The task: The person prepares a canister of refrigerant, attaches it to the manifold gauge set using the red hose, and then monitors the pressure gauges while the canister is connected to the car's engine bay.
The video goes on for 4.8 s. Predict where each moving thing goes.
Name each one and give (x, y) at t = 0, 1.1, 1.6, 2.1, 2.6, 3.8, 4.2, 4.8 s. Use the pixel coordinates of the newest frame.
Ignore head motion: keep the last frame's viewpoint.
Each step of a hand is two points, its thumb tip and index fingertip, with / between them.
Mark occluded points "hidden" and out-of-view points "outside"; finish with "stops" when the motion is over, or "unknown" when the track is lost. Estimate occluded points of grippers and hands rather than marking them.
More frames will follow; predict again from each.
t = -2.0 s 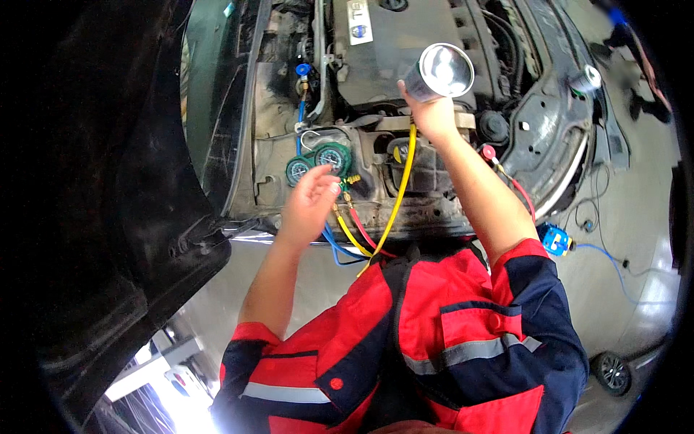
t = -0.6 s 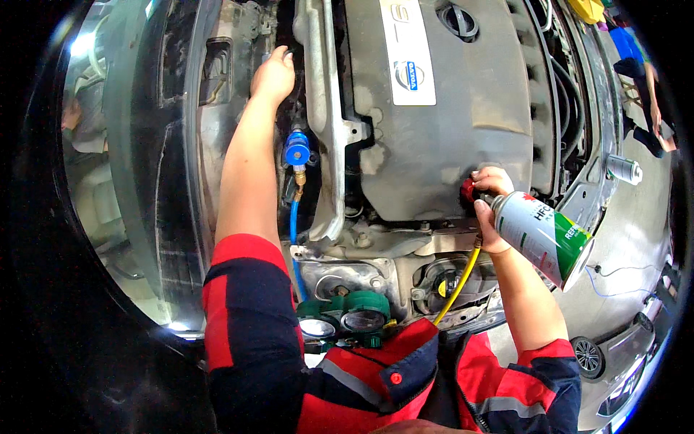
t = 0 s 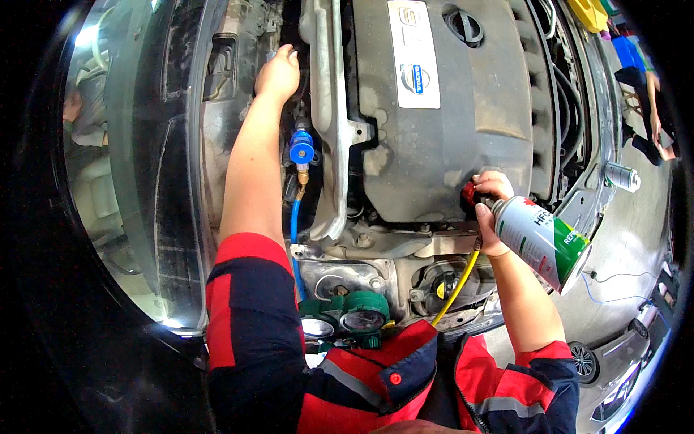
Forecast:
white and green refrigerant canister: (539, 241) (543, 219) (534, 182) (497, 161) (365, 378) (341, 358) (353, 352) (354, 352)
yellow charging hose: (458, 288) (450, 300) (429, 319) (421, 315) hidden (373, 354) (374, 344) (371, 341)
left hand: (294, 53)/(288, 46) (280, 99)/(275, 88) (253, 257)/(248, 241) (331, 354)/(316, 341) (377, 387)/(369, 361) (352, 378)/(338, 357) (363, 371)/(350, 351) (365, 372)/(350, 350)
right hand: (475, 207)/(479, 190) (472, 187)/(476, 177) (469, 171)/(472, 164) (453, 201)/(459, 184) (373, 382)/(367, 372) (333, 328)/(332, 308) (332, 330)/(328, 313) (336, 329)/(328, 313)

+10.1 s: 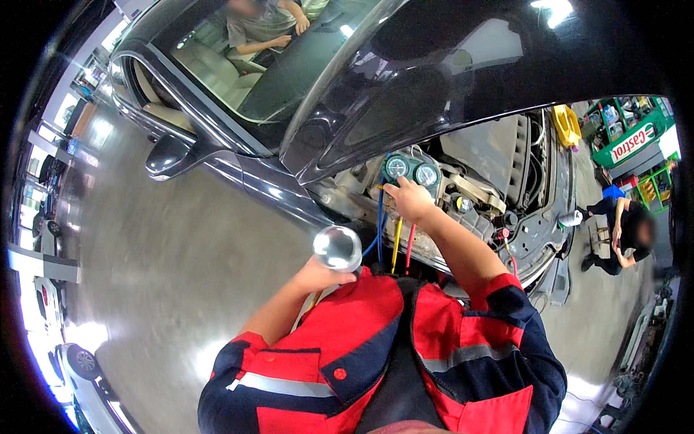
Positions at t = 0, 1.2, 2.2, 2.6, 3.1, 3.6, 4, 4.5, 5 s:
white and green refrigerant canister: (337, 250) (357, 236) (364, 243) (373, 250) (373, 252) (375, 250) (362, 246) (347, 244) (339, 262)
yellow charging hose: (396, 244) (313, 296) (317, 294) (304, 297) (303, 299) (306, 294) (315, 295) (318, 294) (313, 302)

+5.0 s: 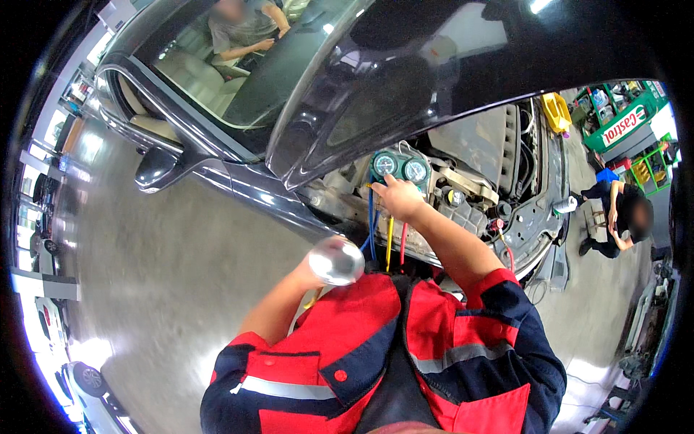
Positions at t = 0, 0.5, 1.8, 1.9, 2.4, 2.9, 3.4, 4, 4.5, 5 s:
white and green refrigerant canister: (335, 261) (346, 256) (365, 251) (365, 251) (365, 249) (364, 249) (364, 250) (368, 203) (339, 160) (346, 161)
yellow charging hose: (311, 302) (311, 296) (393, 240) (393, 240) (394, 239) (393, 240) (393, 242) (323, 267) (315, 250) (318, 252)
left hand: (354, 276)/(351, 243) (353, 273)/(349, 240) (365, 272)/(356, 248) (364, 272)/(354, 248) (364, 271)/(356, 247) (364, 272)/(354, 246) (366, 274)/(359, 251) (366, 218)/(354, 193) (350, 178)/(333, 171) (358, 213)/(355, 210)
right hand: (391, 202)/(381, 188) (392, 198)/(381, 185) (380, 191)/(393, 185) (380, 190)/(393, 183) (389, 194)/(390, 186) (389, 195)/(389, 184) (386, 196)/(386, 181) (394, 207)/(392, 183) (445, 266)/(448, 254) (446, 255)/(448, 252)

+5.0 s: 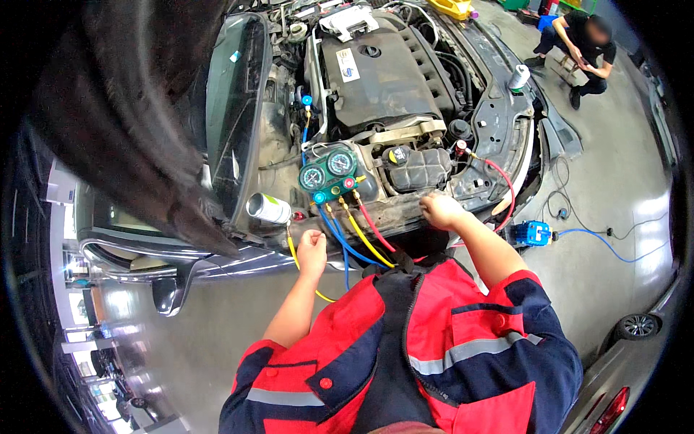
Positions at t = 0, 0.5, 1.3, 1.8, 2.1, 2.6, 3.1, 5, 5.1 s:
left hand: (321, 235)/(318, 234) (310, 216)/(309, 218) (292, 100)/(285, 105) (302, 94)/(298, 92) (301, 95)/(298, 93) (301, 96)/(296, 94) (261, 100)/(288, 100) (323, 416)/(325, 415) (323, 417)/(325, 415)
right hand: (425, 212)/(426, 206) (410, 123)/(417, 114) (418, 119)/(425, 103) (424, 120)/(428, 102) unknown

